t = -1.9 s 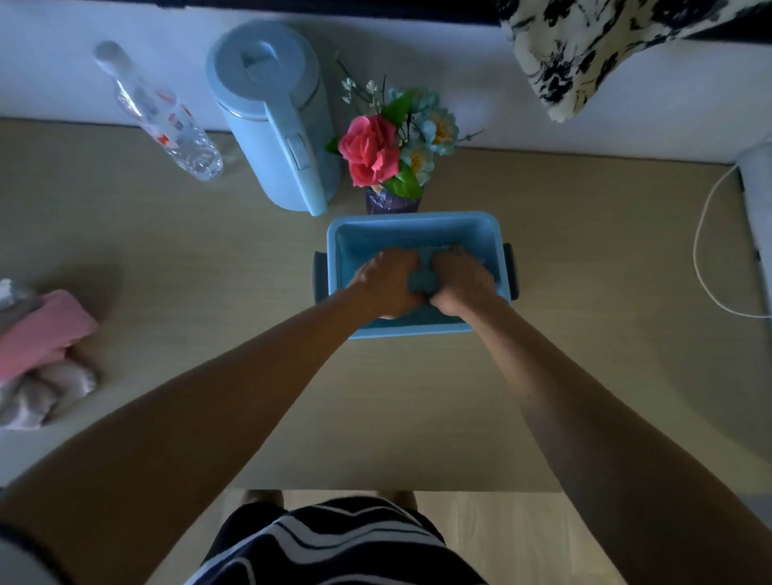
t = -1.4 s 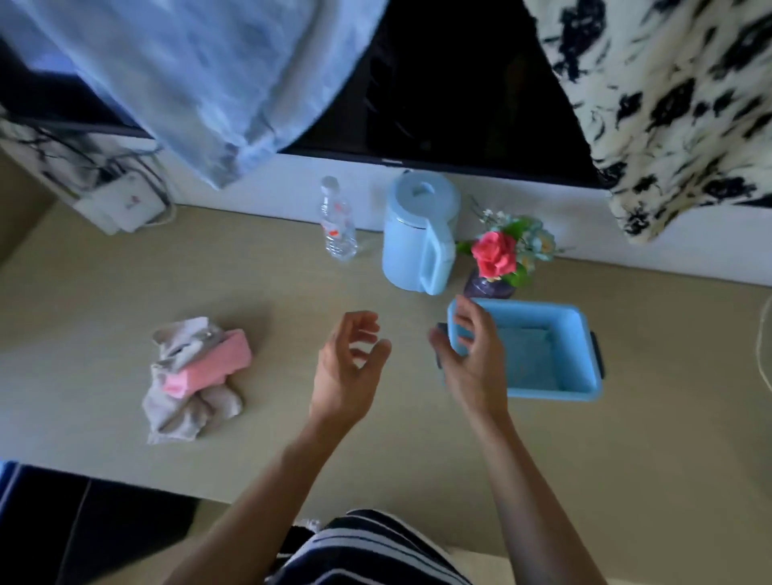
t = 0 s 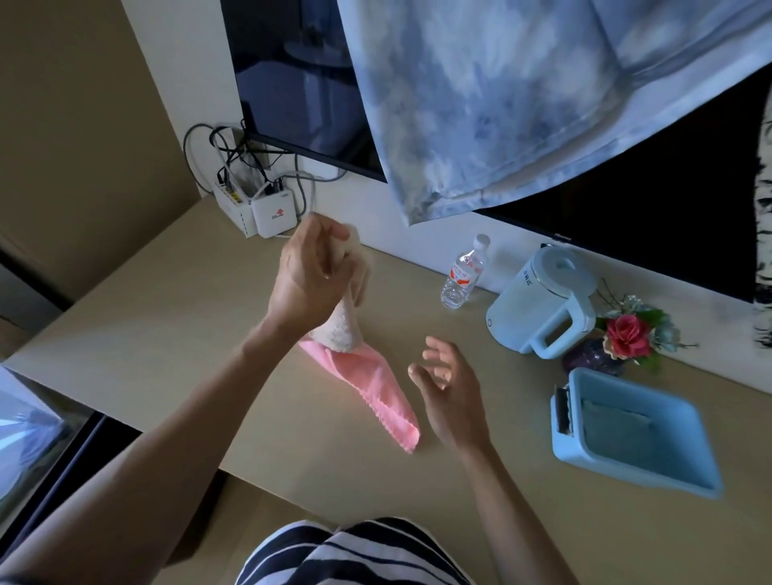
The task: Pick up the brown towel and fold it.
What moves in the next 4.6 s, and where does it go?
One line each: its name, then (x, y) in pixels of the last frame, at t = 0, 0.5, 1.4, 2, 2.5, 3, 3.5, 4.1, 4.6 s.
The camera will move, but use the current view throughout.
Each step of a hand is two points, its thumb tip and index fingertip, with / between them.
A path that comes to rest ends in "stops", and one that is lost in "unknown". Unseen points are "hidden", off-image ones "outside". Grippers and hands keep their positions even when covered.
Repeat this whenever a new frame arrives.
brown towel: (343, 302) (433, 366) (503, 443) (513, 393) (471, 471) (468, 475) (456, 468) (450, 468) (449, 467)
left hand: (347, 256)/(337, 238) (442, 302)/(466, 259) (503, 392)/(494, 375) (461, 361)/(462, 359) (405, 489)/(407, 475) (440, 441)/(431, 431) (424, 426)/(416, 427) (411, 471)/(419, 426) (418, 457)/(411, 435)
right hand: (413, 364)/(426, 339) (460, 343)/(467, 340) (560, 436)/(574, 436) (579, 429)/(590, 435) (504, 556)/(518, 563) (530, 517)/(550, 529) (523, 491)/(530, 487) (513, 490)/(518, 488) (520, 489)/(524, 486)

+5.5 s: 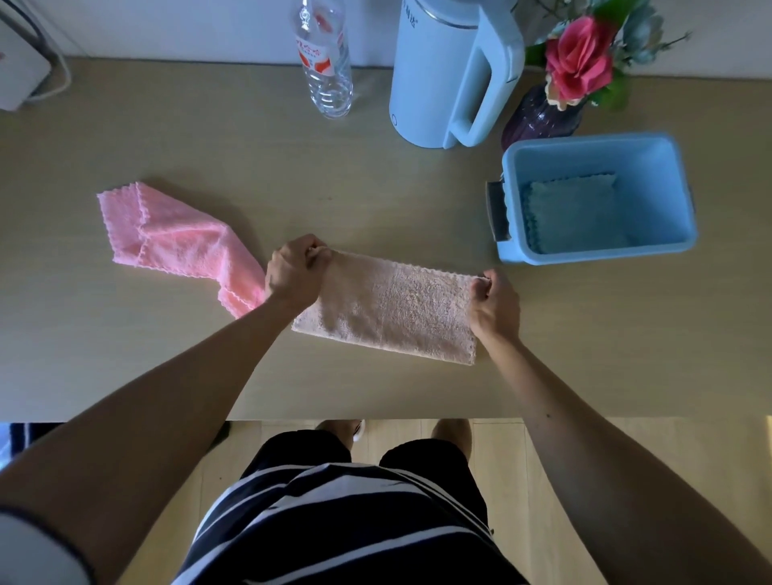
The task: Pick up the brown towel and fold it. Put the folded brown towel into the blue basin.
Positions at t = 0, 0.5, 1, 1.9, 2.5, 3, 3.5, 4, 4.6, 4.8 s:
brown towel: (388, 306) (393, 302) (391, 290) (392, 297) (394, 319) (398, 315) (396, 313) (406, 324) (516, 231) (609, 188)
left hand: (324, 252)/(325, 256) (354, 308)/(360, 272) (368, 316)/(358, 266) (363, 363)/(365, 342) (372, 343)/(352, 309) (353, 323)/(344, 299) (384, 339)/(381, 287) (404, 305)/(412, 272) (518, 232)/(488, 185) (583, 187)/(567, 125)
right hand: (479, 278)/(477, 286) (450, 299)/(477, 271) (432, 340)/(446, 298) (394, 344)/(399, 344) (424, 307)/(425, 296) (431, 298)/(443, 297) (394, 342)/(416, 296) (415, 361)/(451, 310) (542, 258)/(575, 205) (650, 212)/(700, 145)

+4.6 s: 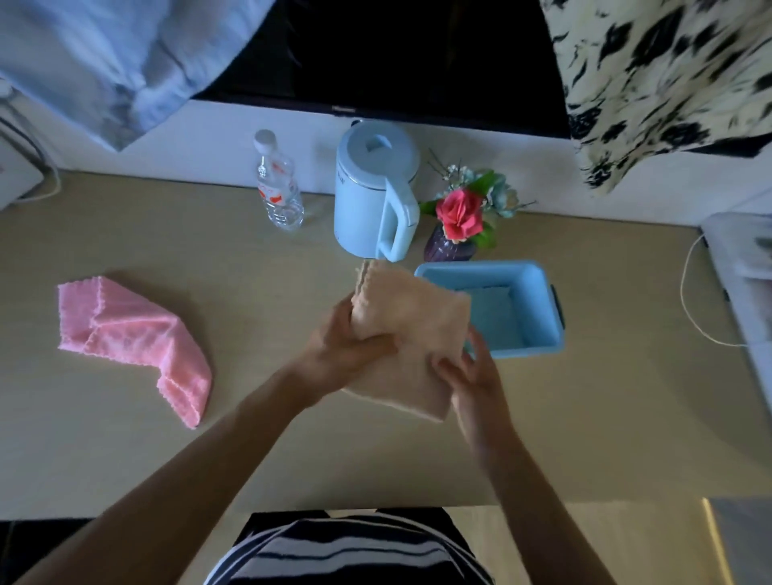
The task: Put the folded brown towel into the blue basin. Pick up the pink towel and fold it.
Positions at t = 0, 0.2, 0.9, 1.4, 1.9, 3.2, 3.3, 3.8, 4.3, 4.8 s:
brown towel: (408, 340) (475, 310) (491, 315) (486, 318) (474, 320) stops
pink towel: (139, 335) (139, 335) (139, 335) (139, 335) (139, 335) (222, 348) (240, 350) (269, 332) (281, 308) (286, 275)
left hand: (400, 345)/(385, 305) (452, 310)/(439, 266) (481, 331)/(468, 295) (469, 338)/(468, 304) (462, 316)/(457, 290) (188, 346)/(182, 346) (186, 339)/(179, 341) (142, 336)/(161, 318) (114, 302)/(128, 287) (62, 280)/(69, 269)
right hand: (426, 362)/(457, 319) (506, 328)/(533, 283) (516, 310)/(502, 283) (506, 314)/(498, 299) (493, 285)/(510, 262) (188, 379)/(201, 347) (198, 350)/(199, 353) (221, 291)/(224, 309) (314, 279)/(316, 289) (329, 286)/(315, 272)

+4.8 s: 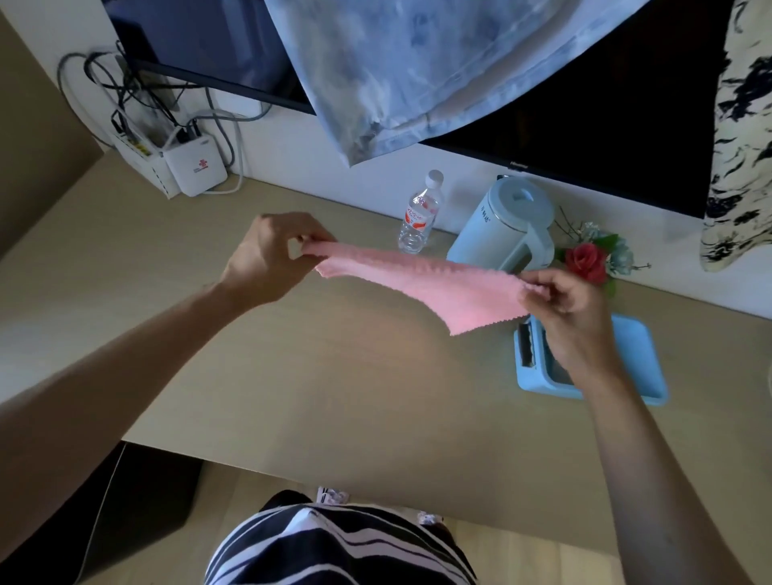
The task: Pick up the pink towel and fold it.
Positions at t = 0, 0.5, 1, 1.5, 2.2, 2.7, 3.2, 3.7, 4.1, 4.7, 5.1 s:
pink towel: (434, 286) (376, 394) (373, 387) (373, 382) (374, 381) (386, 374) (390, 369) (389, 394) (388, 386) stops
left hand: (321, 250)/(329, 243) (305, 410)/(310, 406) (323, 354)/(313, 363) (318, 334)/(304, 345) (361, 397)/(346, 353) (361, 374)/(376, 366) (358, 443)/(364, 402) (364, 384)/(346, 401) (359, 382)/(354, 379) (361, 378)/(363, 351) (380, 398)/(372, 356)
right hand: (518, 293)/(516, 279) (443, 454)/(440, 448) (444, 388)/(453, 397) (449, 361)/(445, 361) (403, 414)/(423, 372) (405, 456)/(389, 423) (398, 402)/(401, 413) (416, 394)/(425, 398) (418, 370)/(420, 366) (417, 360)/(429, 353) (381, 396)/(405, 363)

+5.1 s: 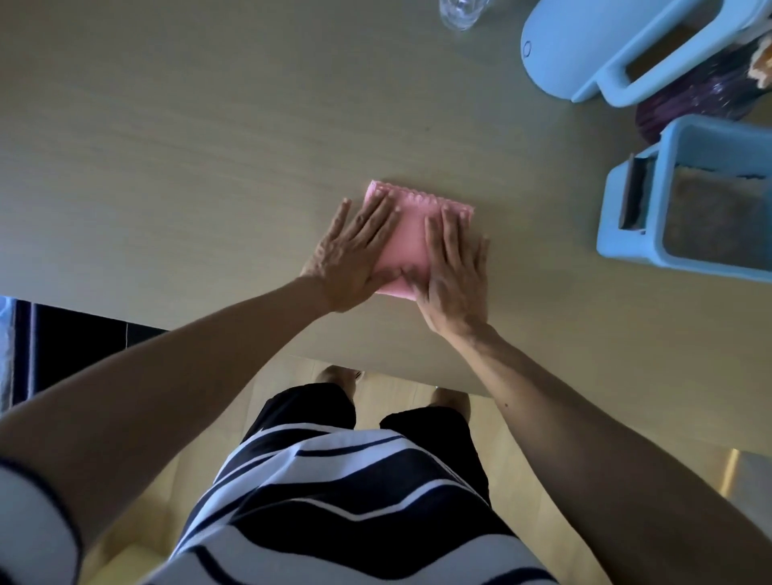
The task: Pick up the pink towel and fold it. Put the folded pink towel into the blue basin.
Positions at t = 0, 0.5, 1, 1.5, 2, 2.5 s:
pink towel: (411, 239) (415, 251) (583, 220) outside (758, 205) (735, 215)
left hand: (403, 268)/(393, 209) (415, 239)/(411, 201) (584, 225)/(584, 158) outside (725, 237)/(730, 181) (718, 236)/(736, 179)
right hand: (405, 264)/(438, 218) (478, 285)/(532, 249) (618, 276)/(658, 217) outside outside outside/(771, 202)

